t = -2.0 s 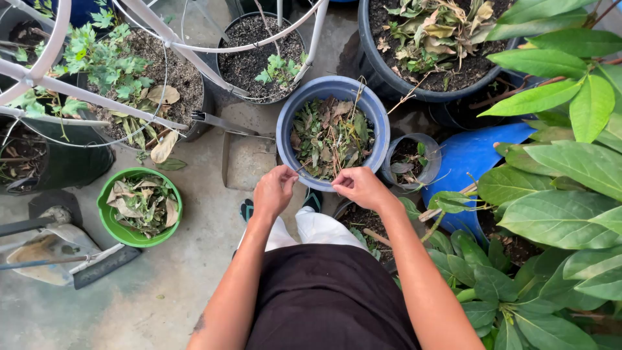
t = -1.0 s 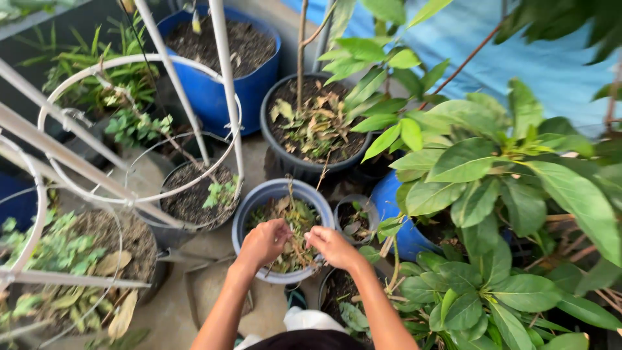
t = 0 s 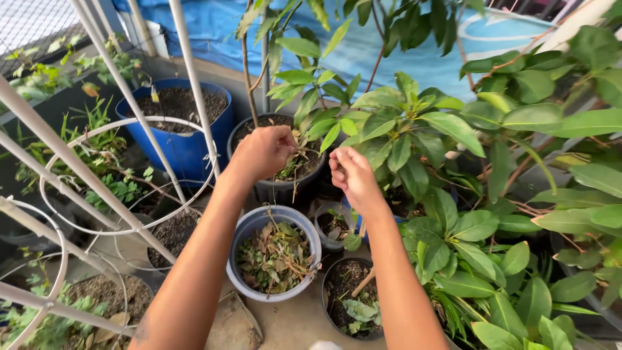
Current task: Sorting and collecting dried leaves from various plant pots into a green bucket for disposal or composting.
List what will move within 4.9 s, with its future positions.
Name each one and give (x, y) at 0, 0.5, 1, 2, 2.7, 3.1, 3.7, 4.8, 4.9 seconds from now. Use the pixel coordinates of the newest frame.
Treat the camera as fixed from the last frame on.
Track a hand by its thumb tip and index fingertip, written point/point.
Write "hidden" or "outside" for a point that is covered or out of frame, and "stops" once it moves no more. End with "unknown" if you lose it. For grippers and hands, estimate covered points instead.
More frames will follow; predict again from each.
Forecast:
small thin twig: (309, 150) hidden hidden (386, 235) (256, 228) (258, 273) (260, 312) hidden hidden
left hand: (285, 147)/(290, 146) (373, 180)/(375, 180) (446, 239)/(448, 240) (358, 226)/(359, 222) (250, 202)/(253, 202) (246, 267)/(245, 265) (266, 308)/(266, 304) outside outside
right hand: (340, 152)/(334, 157) (431, 179)/(408, 196) (485, 264)/(474, 266) (412, 251)/(410, 259) (343, 224)/(343, 235) (299, 266)/(303, 277) (286, 256)/(286, 259) outside outside

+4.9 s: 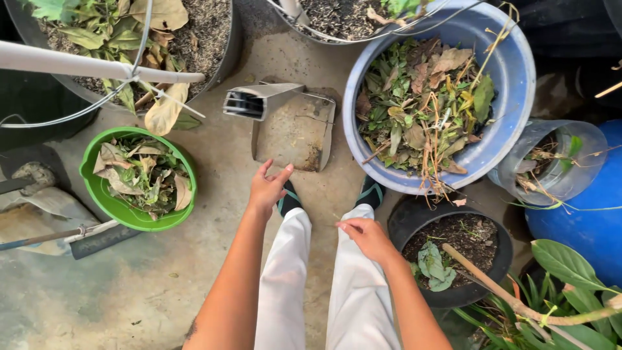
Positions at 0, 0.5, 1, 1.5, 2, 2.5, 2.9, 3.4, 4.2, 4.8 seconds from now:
small bunch of dried green and brown leaves: hidden hidden hidden hidden hidden (468, 144) (437, 158) (424, 139) (404, 146) (373, 145)
left hand: (290, 168)/(271, 161) (272, 181)/(273, 181) (306, 199)/(307, 203) (377, 201)/(379, 204) (413, 181)/(413, 184) (412, 169)/(411, 171) (454, 163)/(449, 153) (438, 141)/(434, 131) (426, 147)/(417, 142) (389, 151)/(382, 144)
right hand: (342, 227)/(339, 225) (318, 179)/(316, 177) (355, 191)/(358, 182) (469, 201)/(485, 187) (477, 166)/(472, 150) (498, 148)/(496, 139) (474, 165)/(464, 158) (479, 148)/(474, 133) (457, 179)/(455, 177) (423, 139)/(421, 135)

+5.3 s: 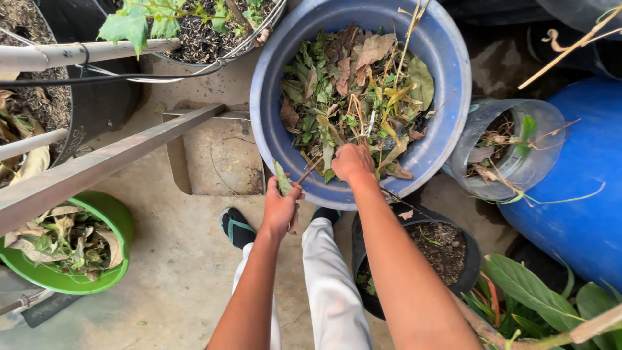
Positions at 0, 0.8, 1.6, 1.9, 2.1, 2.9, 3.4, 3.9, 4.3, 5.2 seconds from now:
bunch of dried stems with wilted leaves: (362, 131) (362, 131) (362, 131) (362, 131) (362, 131) (362, 131) (355, 176) (359, 180) (349, 208) (351, 237)
small bunch of dried green and brown leaves: (284, 182) (283, 172) (278, 194) (278, 190) (280, 167) (322, 121) (322, 121) (322, 121) (322, 121) hidden
left hand: (299, 187)/(290, 176) (285, 178)/(278, 168) (280, 201)/(275, 187) (280, 198)/(276, 184) (287, 173)/(277, 159) (307, 222)/(312, 217) (343, 207)/(338, 195) (353, 209)/(344, 194) (355, 208)/(341, 199) (365, 233)/(349, 204)
right hand: (336, 162)/(337, 154) (301, 176)/(302, 166) (316, 175)/(319, 163) (313, 167)/(312, 158) (294, 163)/(308, 134) (372, 216)/(390, 197) (361, 214)/(364, 206) (370, 217)/(372, 204) (355, 266)/(352, 244) (391, 345)/(392, 330)

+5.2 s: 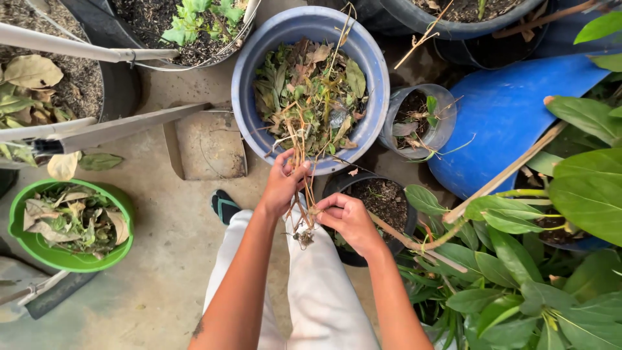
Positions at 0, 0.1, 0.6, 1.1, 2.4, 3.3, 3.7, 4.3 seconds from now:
bunch of dried stems with wilted leaves: (301, 177) (303, 180) (278, 167) (270, 166) (274, 164) (273, 150) (290, 140) (317, 155)
left hand: (305, 164)/(296, 151) (308, 167)/(299, 150) (286, 166)/(282, 155) (276, 158)/(264, 147) (262, 150)/(261, 145) (277, 160)/(265, 147) (286, 165)/(281, 146) (240, 159)/(229, 151)
right hand: (319, 215)/(320, 208) (324, 215)/(325, 209) (346, 194)/(349, 191) (362, 162)/(364, 161) (321, 178)/(312, 163) (322, 137)/(322, 132) (293, 126)/(296, 125) (324, 127)/(322, 126)

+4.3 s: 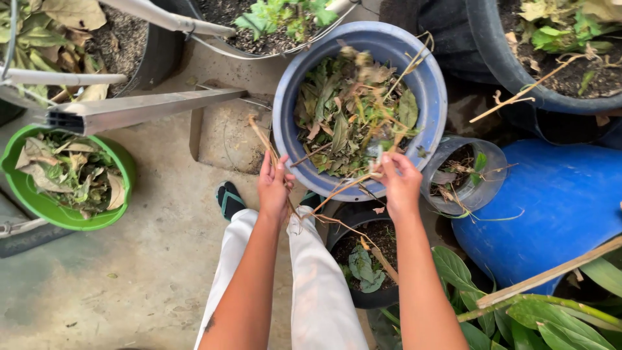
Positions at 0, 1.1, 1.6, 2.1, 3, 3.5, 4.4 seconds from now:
bunch of dried stems with wilted leaves: (355, 175) (335, 188) (308, 175) (308, 165) (317, 168) (331, 168) (327, 180)
left hand: (279, 164)/(268, 151) (245, 179)/(213, 175) (326, 183)/(324, 165) (321, 174)/(324, 171) (316, 163)/(326, 166) (297, 169)/(304, 174) (287, 173)/(284, 175)
right hand: (383, 158)/(380, 156) (367, 185)/(364, 179) (326, 181)/(322, 177) (353, 193)/(354, 189) (351, 178)/(346, 174) (376, 170)/(371, 165) (395, 177)/(388, 172)

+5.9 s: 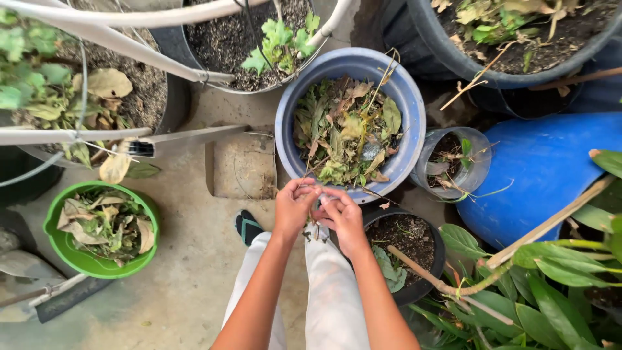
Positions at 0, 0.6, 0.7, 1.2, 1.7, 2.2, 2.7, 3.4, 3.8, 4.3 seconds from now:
bunch of dried stems with wilted leaves: (319, 194) (322, 199) (323, 202) (326, 204) (318, 202) (301, 207) (317, 218) (327, 215) (329, 211) (326, 207)
left hand: (318, 191)/(314, 182) (313, 192)/(299, 176) (316, 189)/(305, 175) (323, 158)/(296, 144) (311, 176)/(285, 160) (275, 195)/(266, 184) (321, 219)/(307, 220) (332, 230)/(323, 215) (333, 221)/(322, 208) (329, 211)/(317, 201)
right hand: (328, 200)/(324, 191) (352, 218)/(347, 215) (350, 217)/(345, 213) (359, 210)/(353, 206) (348, 215)/(343, 210) (347, 210)/(343, 206) (363, 210)/(359, 210) (345, 213)/(337, 206) (362, 215)/(359, 198) (349, 212)/(350, 199)

